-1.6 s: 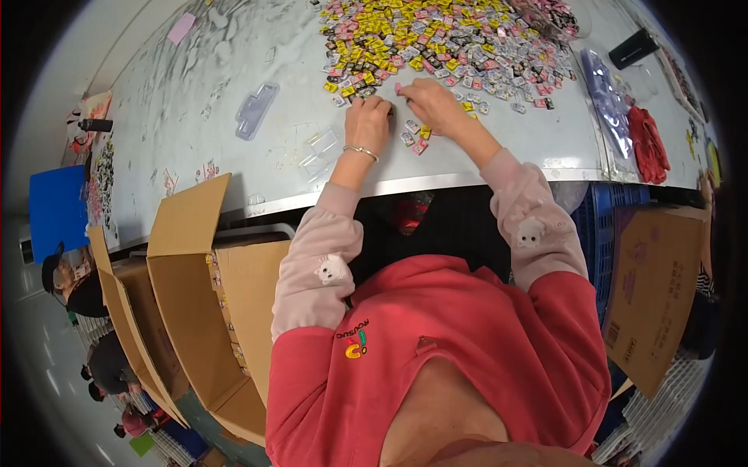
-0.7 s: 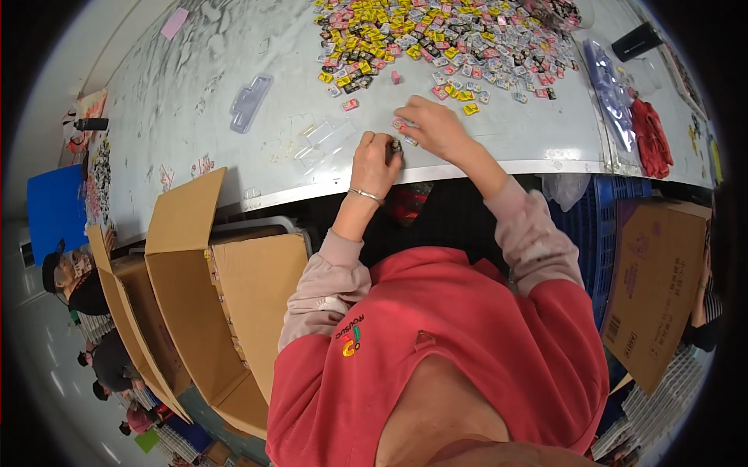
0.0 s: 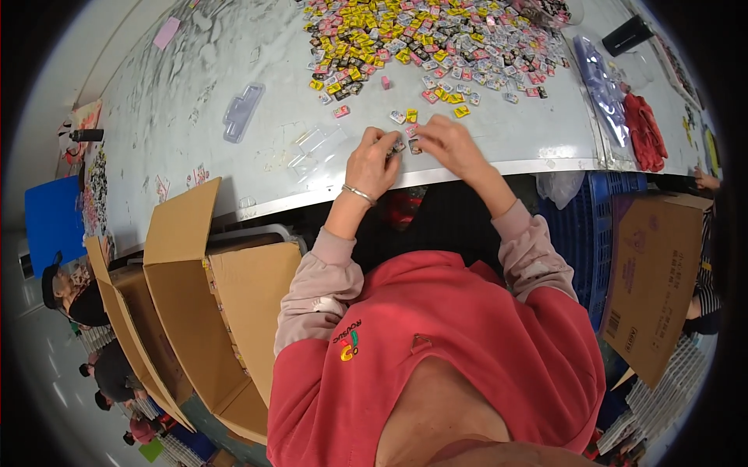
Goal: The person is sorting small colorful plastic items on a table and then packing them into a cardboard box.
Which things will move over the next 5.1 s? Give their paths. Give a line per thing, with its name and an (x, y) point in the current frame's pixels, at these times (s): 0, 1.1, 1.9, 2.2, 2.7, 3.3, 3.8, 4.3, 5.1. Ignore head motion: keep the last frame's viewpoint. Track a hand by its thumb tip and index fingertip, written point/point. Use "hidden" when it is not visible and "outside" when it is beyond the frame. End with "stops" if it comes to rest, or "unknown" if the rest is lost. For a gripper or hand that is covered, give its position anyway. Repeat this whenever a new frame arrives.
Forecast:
clear plastic blister tray: (316, 152) (316, 152) (316, 152) (316, 152) (316, 152) (372, 127) (356, 133) stops
small yellow packet: (411, 116) (414, 106) (438, 137) (450, 139) (464, 139) (463, 139) (462, 139) hidden hidden
small pink packet: hidden (423, 142) (423, 142) (423, 142) (423, 142) (423, 142) (444, 138) hidden hidden
small pink packet: hidden (430, 138) (430, 138) (439, 139) (454, 139) (453, 139) (452, 138) hidden hidden
small black packet: (415, 146) (415, 146) (415, 146) (415, 146) (415, 146) (415, 146) (435, 139) (407, 134) (367, 129)
small white packet: hidden (397, 141) (397, 141) (409, 137) (423, 139) (423, 139) (424, 139) (411, 144) hidden
small black packet: hidden (387, 151) (389, 151) (400, 142) (413, 141) (413, 141) (414, 142) hidden hidden
small white packet: (397, 117) hidden (380, 147) (387, 145) (402, 143) stops
left hand: (401, 156)/(397, 137) (390, 115)/(390, 102) (386, 161)/(380, 136) (406, 152)/(405, 130) (397, 145)/(386, 115) (371, 143)/(368, 122) (407, 154)/(411, 134) (401, 153)/(405, 135) (350, 148)/(353, 130)
right hand: (420, 145)/(419, 132) (414, 108)/(412, 104) (434, 155)/(425, 125) (437, 151)/(433, 125) (458, 151)/(453, 124) (428, 146)/(420, 118) (453, 151)/(440, 122) (429, 146)/(420, 131) (388, 125)/(378, 116)

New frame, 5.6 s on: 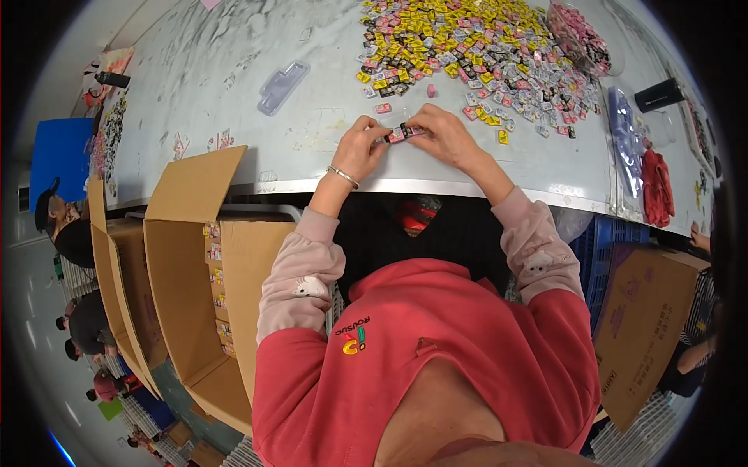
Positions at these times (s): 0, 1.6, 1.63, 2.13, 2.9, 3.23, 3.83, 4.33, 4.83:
clear plastic blister tray: (397, 132) hidden hidden hidden (386, 136) (386, 138) hidden hidden (382, 141)
small white packet: (436, 152) (436, 152) (436, 152) (436, 152) (436, 152) hidden hidden hidden (368, 148)
left hand: (383, 146)/(387, 134) (423, 149)/(428, 123) (421, 149)/(427, 124) (421, 155)/(426, 127) (337, 132)/(340, 118) (373, 160)/(372, 137) (407, 152)/(418, 128) (408, 149)/(420, 129) (361, 162)/(359, 139)
right hand: (413, 139)/(412, 128) (429, 114)/(432, 113) (430, 114)/(432, 113) (433, 114)/(433, 114) (431, 118)/(429, 114) (427, 132)/(419, 123) (433, 126)/(429, 123) (432, 121)/(431, 117) (414, 141)/(404, 125)

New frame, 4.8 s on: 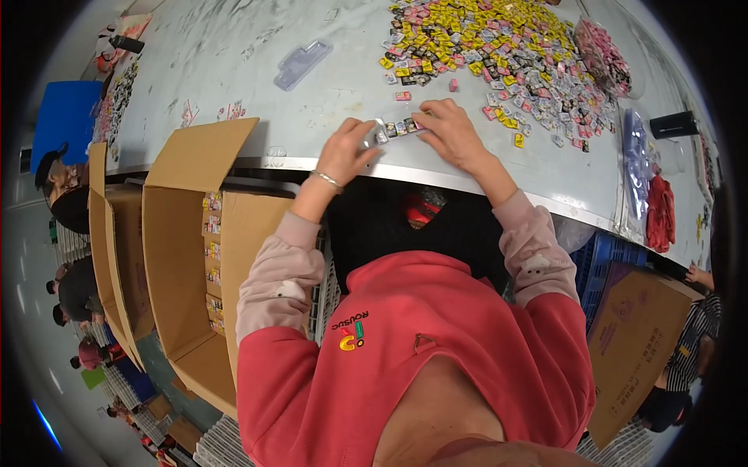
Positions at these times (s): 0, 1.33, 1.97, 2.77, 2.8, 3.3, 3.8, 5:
clear plastic blister tray: (396, 128) (435, 150) (430, 144) (447, 140) (447, 140) (454, 141) stops
small pink packet: (423, 122) (423, 122) (439, 131) (462, 145) stops
small pink packet: hidden (450, 124) (416, 141) stops
small black packet: (410, 125) (444, 159) (448, 153) (454, 144) stops
small white packet: (401, 127) (436, 154) (439, 149) (445, 142) stops
small black packet: (392, 130) (427, 149) (430, 145) stops
small white packet: (381, 134) (413, 144) hidden hidden hidden (422, 143) stops
small pink packet: (403, 96) (403, 96) (403, 96) (403, 96) (403, 96) (406, 94) hidden (428, 128)
left hand: (373, 147)/(373, 125) (404, 139)/(399, 127) (411, 136)/(412, 123) (410, 155)/(420, 132) (415, 159)/(425, 132) (400, 104)/(409, 95) (397, 97)/(397, 88) (427, 131)/(429, 122)
right hand: (428, 133)/(420, 115) (454, 128)/(458, 120) (422, 132)/(421, 127) (452, 150)/(444, 142) (460, 149)/(452, 140) (489, 116)/(482, 102) (516, 95)/(513, 84) (475, 96)/(473, 88)

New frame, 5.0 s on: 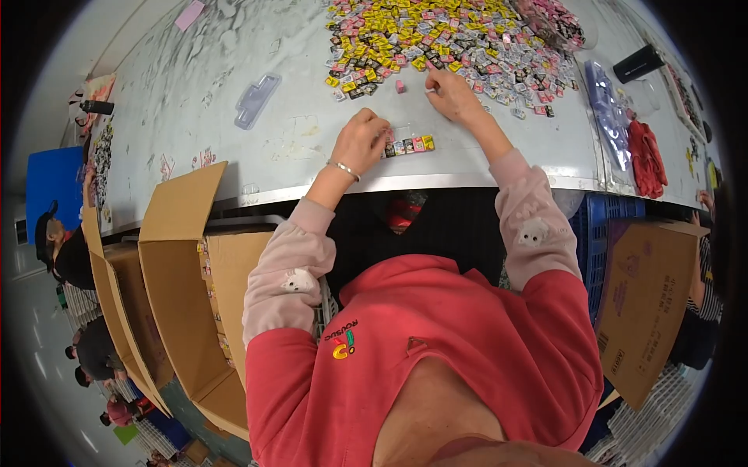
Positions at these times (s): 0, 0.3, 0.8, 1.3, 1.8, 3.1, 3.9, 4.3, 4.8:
clear plastic blister tray: (400, 145) (400, 145) (400, 145) (400, 145) (400, 145) (386, 145) (160, 261) (204, 283) (240, 255)
small yellow packet: (428, 142) (428, 142) (428, 142) (428, 142) (428, 142) (407, 140) (147, 284) (203, 287) hidden
small pink packet: (417, 145) (417, 145) (417, 145) (417, 145) (417, 145) (411, 139) (179, 225) (216, 275) hidden
small pink packet: (373, 154) (373, 154) (373, 154) hidden hidden (367, 158) (165, 262) (198, 293) hidden
small black packet: (408, 146) (408, 146) (408, 146) hidden hidden (403, 142) (181, 228) (214, 277) hidden
small white packet: (399, 147) (399, 147) (399, 147) hidden hidden (393, 146) (178, 236) (210, 281) hidden
small yellow packet: hidden hidden hidden hidden (411, 124) (396, 128) (169, 214) (208, 270) hidden
left hand: (388, 138)/(388, 129) (402, 178)/(399, 144) (362, 144)/(360, 115) (407, 166)/(408, 139) (405, 169)/(404, 142) (367, 153)/(359, 142) (169, 241)/(171, 228) (201, 282)/(203, 278) (234, 256)/(237, 255)
right hand: (430, 91)/(427, 83) (399, 130)/(402, 124) (368, 71)/(368, 63) (382, 71)/(380, 65) (404, 115)/(403, 112) (434, 131)/(421, 115) (200, 179)/(191, 156) (298, 129)/(293, 117) (312, 132)/(309, 127)

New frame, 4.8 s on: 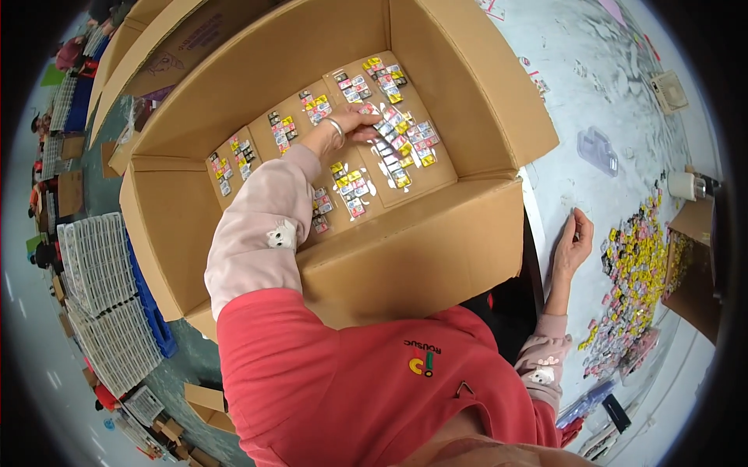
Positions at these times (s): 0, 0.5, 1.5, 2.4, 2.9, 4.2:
clear plastic blister tray: (389, 126) (406, 125) (391, 156) hidden hidden hidden
clear plastic blister tray: hidden hidden hidden (616, 182) (593, 140) (590, 252)
left hand: (381, 117)/(380, 116) (412, 124)/(402, 113) (379, 75)/(365, 63) (570, 82)/(575, 74) (572, 127)/(570, 124) (580, 283)/(596, 278)
right hand: (573, 216)/(575, 210) (570, 215)/(572, 209) (566, 218)/(568, 211) (594, 283)/(604, 280) (575, 336)/(580, 334) (583, 300)/(601, 298)

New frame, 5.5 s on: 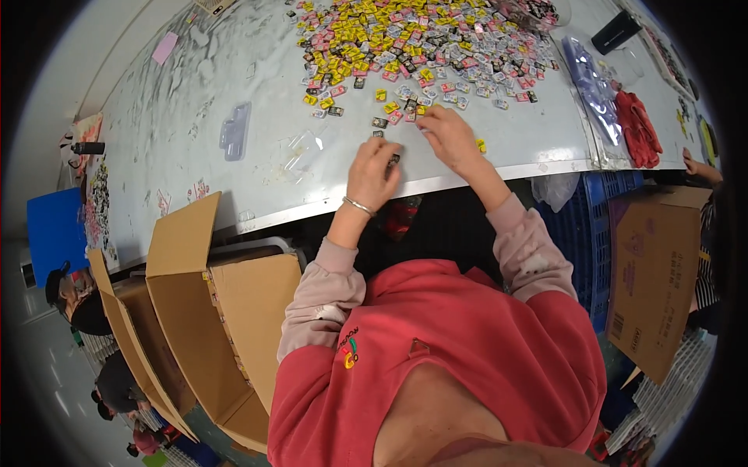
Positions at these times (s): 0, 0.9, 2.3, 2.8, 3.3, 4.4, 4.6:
clear plastic blister tray: (299, 156) (299, 156) (299, 156) (301, 160) (333, 169) (337, 157) (337, 157)
small white packet: hidden hidden (424, 148) (424, 148) (424, 148) (426, 150) (405, 155)
small yellow packet: (480, 146) (480, 146) (444, 135) (443, 136) (441, 137) hidden hidden
left hand: (388, 160)/(393, 146) (418, 166)/(410, 142) (407, 163)/(406, 143) (334, 153)/(330, 139) (358, 152)/(357, 143) (419, 161)/(414, 148) (395, 164)/(390, 155)
right hand: (423, 133)/(418, 123) (466, 114)/(460, 103) (447, 137)/(440, 124) (411, 116)/(405, 106) (441, 110)/(435, 105) (439, 159)/(425, 141) (413, 156)/(400, 143)

